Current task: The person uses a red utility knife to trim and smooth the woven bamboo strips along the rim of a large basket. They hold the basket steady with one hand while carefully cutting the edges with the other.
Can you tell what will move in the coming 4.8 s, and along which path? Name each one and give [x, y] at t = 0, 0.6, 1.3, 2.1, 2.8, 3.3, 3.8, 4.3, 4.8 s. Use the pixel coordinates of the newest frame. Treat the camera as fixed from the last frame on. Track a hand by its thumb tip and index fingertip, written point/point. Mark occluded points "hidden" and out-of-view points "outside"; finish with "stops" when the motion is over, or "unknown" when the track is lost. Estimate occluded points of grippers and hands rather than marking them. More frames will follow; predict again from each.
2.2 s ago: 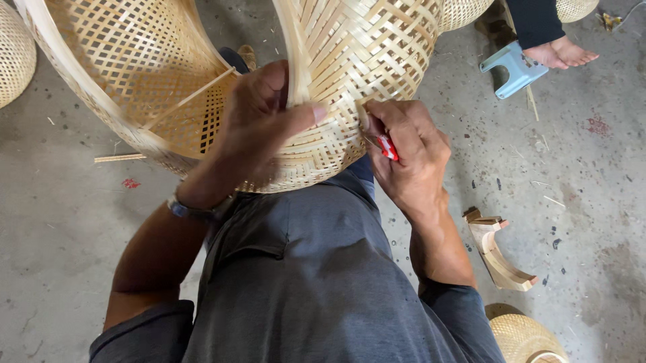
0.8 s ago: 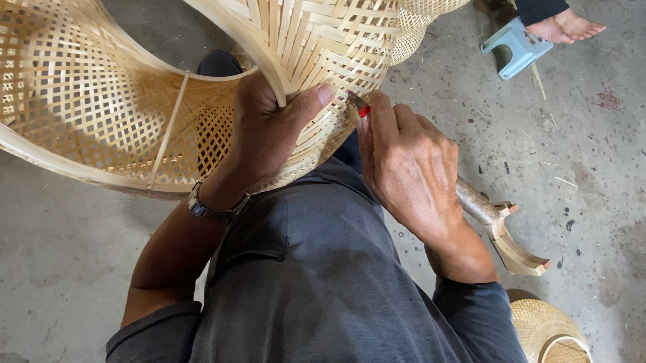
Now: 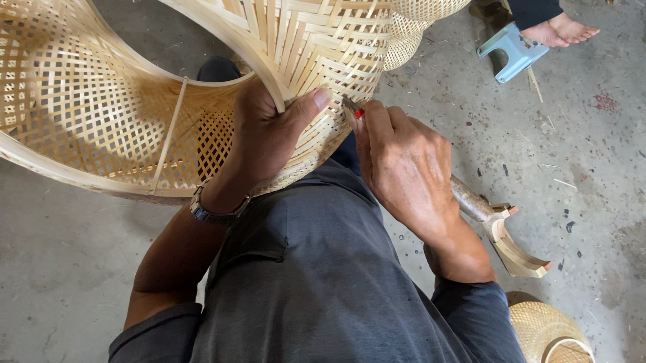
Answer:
large woven bamboo basket: [190, 91] [185, 90] [185, 89] [194, 78] [189, 83] [190, 86] [188, 87] stops
red utility knife with long handle: [414, 157] [400, 151] [380, 121] [378, 112] [367, 111] [401, 148] [402, 150] [383, 138] [374, 115]
left hand: [323, 92]/[320, 111] [317, 89]/[323, 92] [310, 89]/[316, 96] [301, 87]/[310, 87] [295, 73]/[303, 72] [306, 77]/[313, 85] [312, 77]/[315, 99] [307, 71]/[311, 95] [298, 72]/[309, 90]
right hand: [355, 122]/[372, 117] [351, 120]/[361, 112] [345, 106]/[345, 90] [341, 102]/[344, 89] [352, 107]/[359, 98] [349, 114]/[360, 94] [353, 106]/[364, 102] [349, 113]/[357, 95] [328, 105]/[335, 80]

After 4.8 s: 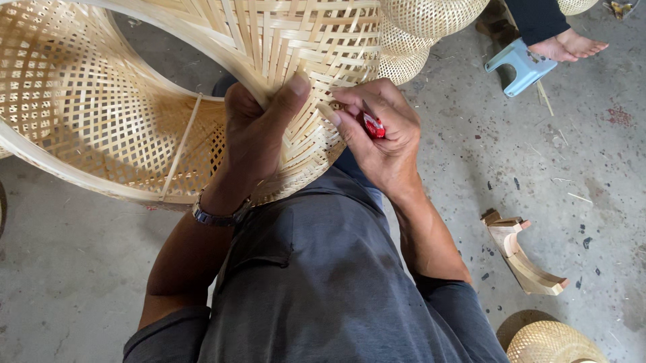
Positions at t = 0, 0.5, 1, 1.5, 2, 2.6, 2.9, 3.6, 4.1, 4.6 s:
red utility knife with long handle: [374, 127] [372, 121] [388, 120] [396, 153] [407, 162] [399, 153] [399, 151] [398, 148] [423, 160] [430, 161]
left hand: [300, 86]/[311, 103] [291, 77]/[305, 99] [286, 77]/[300, 85] [307, 90]/[309, 111] [315, 90]/[309, 126] [308, 86]/[312, 111] [302, 86]/[308, 91] [299, 90]/[305, 93] [321, 91]/[303, 138] [328, 89]/[319, 122]
right hand: [330, 116]/[337, 94] [326, 113]/[333, 93] [346, 105]/[347, 97] [351, 123]/[357, 113] [353, 120]/[363, 113] [354, 119]/[364, 105] [360, 124]/[373, 91] [352, 122]/[360, 99] [363, 119]/[377, 115] [366, 116]/[380, 106]

